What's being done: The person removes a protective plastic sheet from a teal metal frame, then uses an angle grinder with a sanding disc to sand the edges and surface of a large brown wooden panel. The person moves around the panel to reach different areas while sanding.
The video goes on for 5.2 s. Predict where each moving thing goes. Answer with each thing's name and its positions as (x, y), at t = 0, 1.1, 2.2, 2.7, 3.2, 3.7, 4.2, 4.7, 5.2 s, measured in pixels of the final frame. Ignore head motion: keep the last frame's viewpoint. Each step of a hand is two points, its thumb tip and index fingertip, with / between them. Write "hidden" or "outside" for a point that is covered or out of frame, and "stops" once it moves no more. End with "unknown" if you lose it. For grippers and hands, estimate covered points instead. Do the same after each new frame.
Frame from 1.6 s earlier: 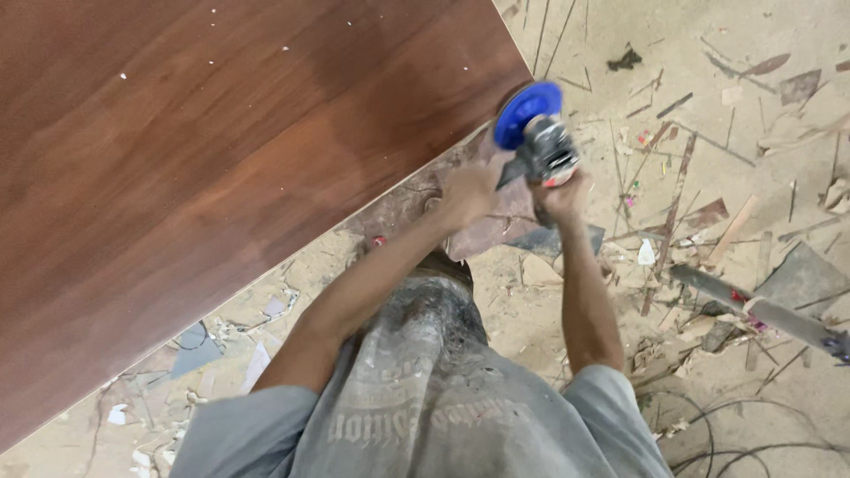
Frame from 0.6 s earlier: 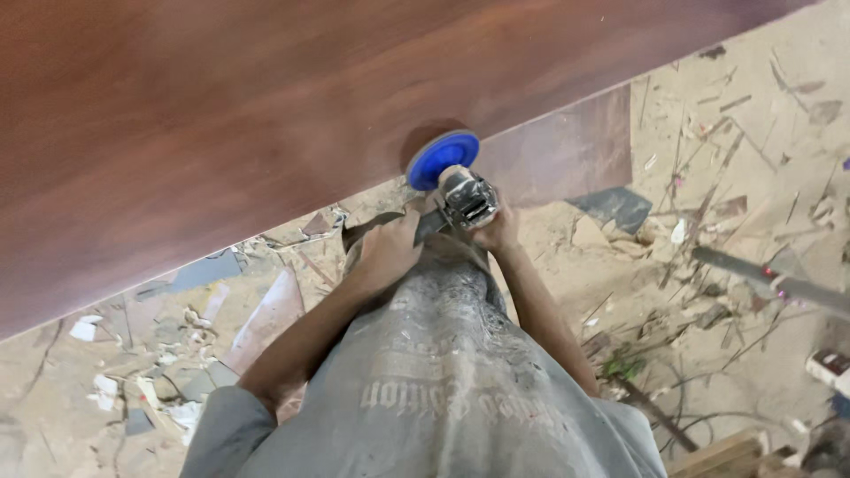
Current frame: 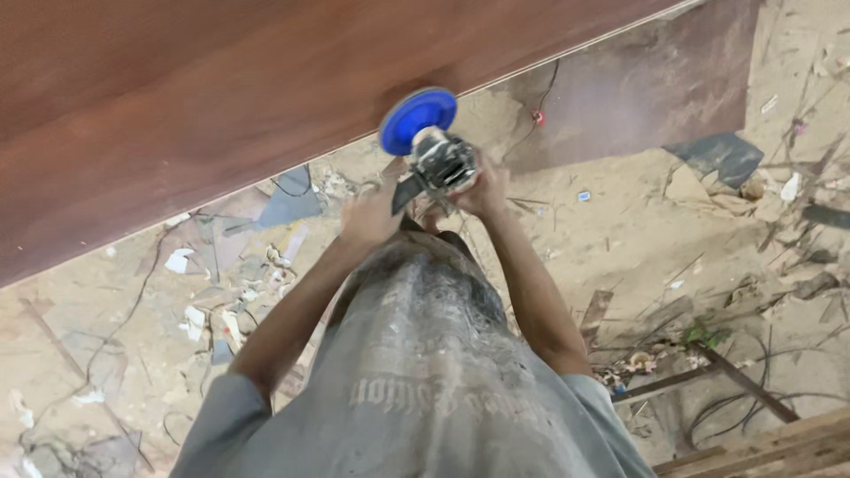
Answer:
angle grinder with blue sanding disc: (438, 155) (416, 148) (668, 67) (465, 155) (297, 207) (189, 245) (80, 302) (10, 331) (111, 274)
left hand: (401, 208)/(393, 184) (390, 192)/(383, 172) (618, 107)/(604, 90) (416, 206)/(408, 181) (272, 252)/(266, 231) (166, 288)/(157, 262) (62, 335)/(60, 316) (15, 365)/(10, 343) (95, 309)/(88, 281)
right hand: (431, 187)/(456, 135) (426, 178)/(443, 125) (638, 95)/(660, 70) (445, 175)/(473, 127) (299, 202)/(287, 186) (187, 270)/(200, 233) (59, 323)/(71, 289) (3, 359)/outside (101, 298)/(123, 262)

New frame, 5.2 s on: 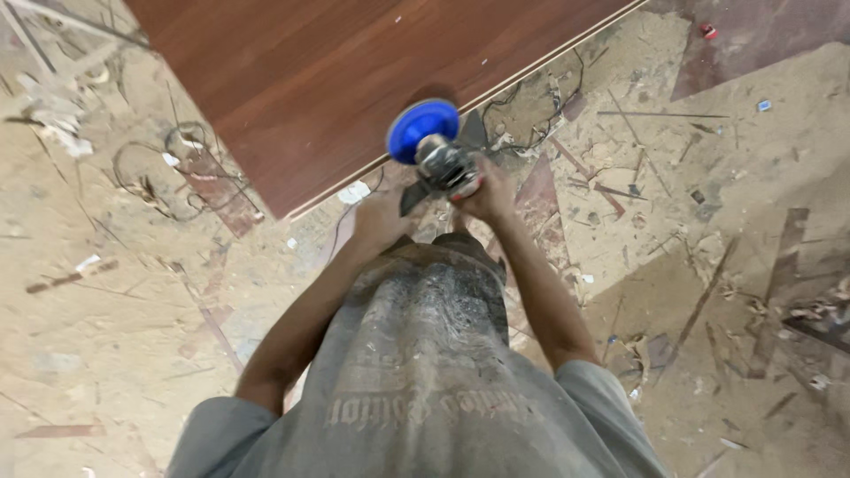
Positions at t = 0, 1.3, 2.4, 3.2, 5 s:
angle grinder with blue sanding disc: (444, 163) (422, 206) (405, 374) (320, 360) (171, 306)
left hand: (416, 212)/(408, 185) (386, 252)/(374, 235) (263, 350)/(271, 318) (85, 164)/(99, 148) unknown
right hand: (438, 189)/(467, 141) (415, 228)/(434, 187) (370, 378)/(383, 381) (288, 345)/(302, 344) (159, 270)/(162, 287)

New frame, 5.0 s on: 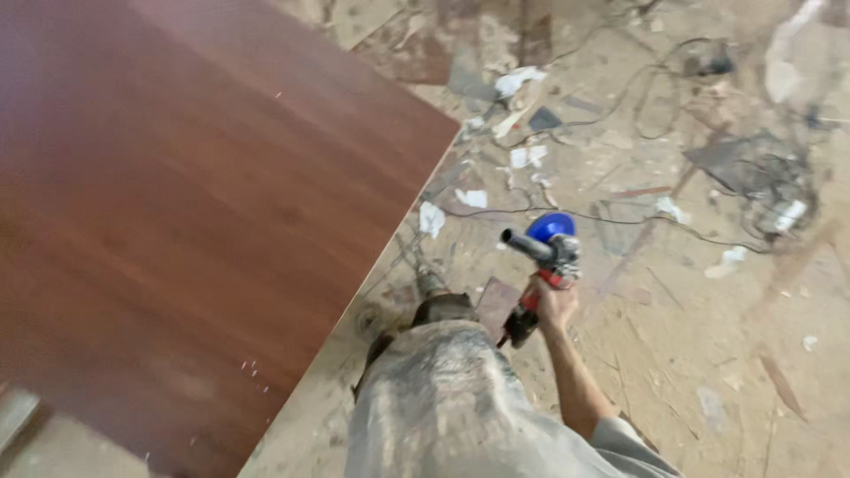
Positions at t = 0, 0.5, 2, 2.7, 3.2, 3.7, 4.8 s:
angle grinder with blue sanding disc: (556, 259) (500, 236) (471, 172) (384, 331) (437, 225) (479, 169) (336, 371)
right hand: (533, 279)/(547, 276) (495, 259)/(506, 246) (468, 203)/(472, 192) (406, 337)/(398, 302) (448, 248)/(451, 213) (474, 197)/(479, 184) (350, 386)/(348, 349)

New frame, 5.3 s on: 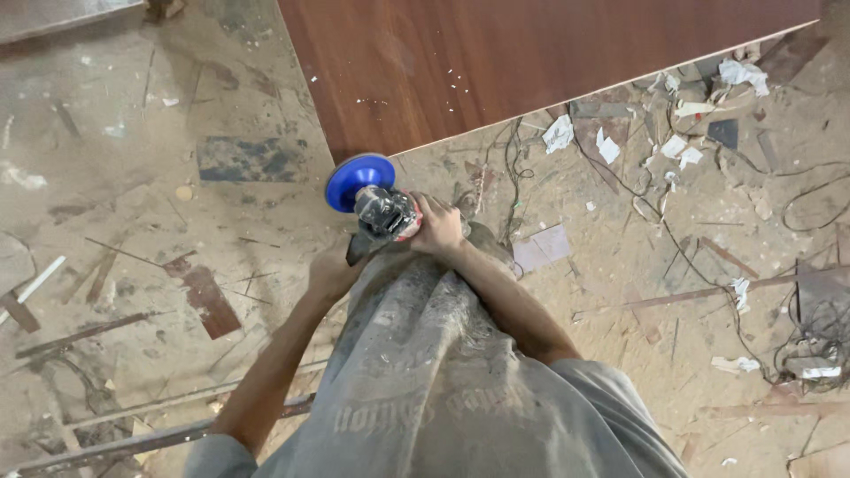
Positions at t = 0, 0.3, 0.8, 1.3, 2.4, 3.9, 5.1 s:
angle grinder with blue sanding disc: (381, 210) (458, 185) (604, 153) (745, 114) (411, 219) (449, 223) (256, 292)
left hand: (371, 253)/(359, 233) (426, 225)/(417, 211) (559, 183)/(554, 166) (687, 143)/(696, 116) (377, 259)/(372, 228) (271, 202)/(291, 209) (221, 123)/(248, 124)
right hand: (399, 228)/(413, 190) (465, 209)/(488, 175) (586, 174)/(617, 154) (706, 140)/(718, 131) (411, 238)/(435, 196) (408, 240)/(420, 233) (230, 264)/(245, 279)

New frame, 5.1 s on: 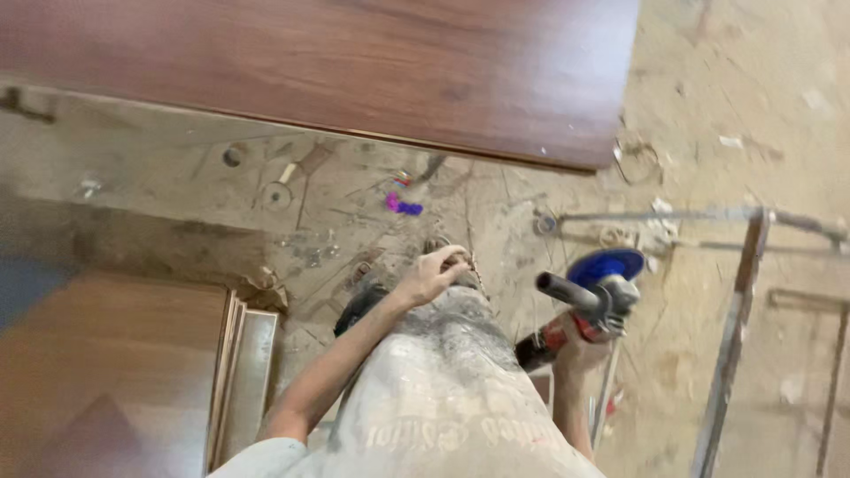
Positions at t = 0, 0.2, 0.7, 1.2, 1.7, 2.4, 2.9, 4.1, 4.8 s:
angle grinder with blue sanding disc: (600, 305) (556, 317) (560, 236) (477, 222) (554, 245) (437, 211) (286, 185) (514, 227) (526, 220)
left hand: (462, 269)/(462, 254) (479, 279)/(483, 265) (520, 240)/(511, 226) (438, 237)/(437, 223) (508, 252)/(512, 234) (382, 227)/(395, 199) (237, 214)/(245, 183) (465, 235)/(478, 213) (475, 227)/(492, 206)
right hand: (566, 316)/(581, 312) (528, 328)/(550, 329) (533, 251)/(555, 254) (469, 240)/(499, 230) (537, 253)/(558, 254) (418, 226)/(451, 214) (283, 209)/(313, 184) (494, 239)/(525, 236) (500, 231)/(519, 235)

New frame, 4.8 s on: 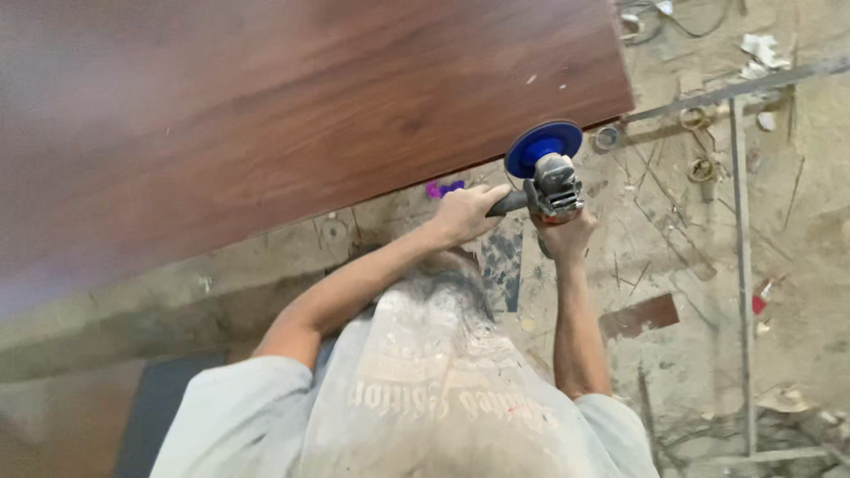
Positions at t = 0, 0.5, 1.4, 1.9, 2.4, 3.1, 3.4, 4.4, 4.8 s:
angle grinder with blue sanding disc: (554, 185) (390, 234) (260, 277) (345, 257) (186, 305) (85, 334) (153, 318) (3, 362) outside
left hand: (501, 220)/(509, 189) (352, 276)/(346, 243) (252, 316)/(241, 287) (305, 292)/(303, 261) (154, 342)/(141, 313) (95, 367)/(82, 339) (133, 345)/(128, 318) outside outside
right hand: (531, 205)/(555, 199) (385, 252)/(405, 231) (255, 302)/(265, 271) (341, 276)/(364, 264) (203, 315)/(207, 294) (91, 352)/(93, 323) (146, 336)/(158, 316) (10, 376)/(8, 360) outside

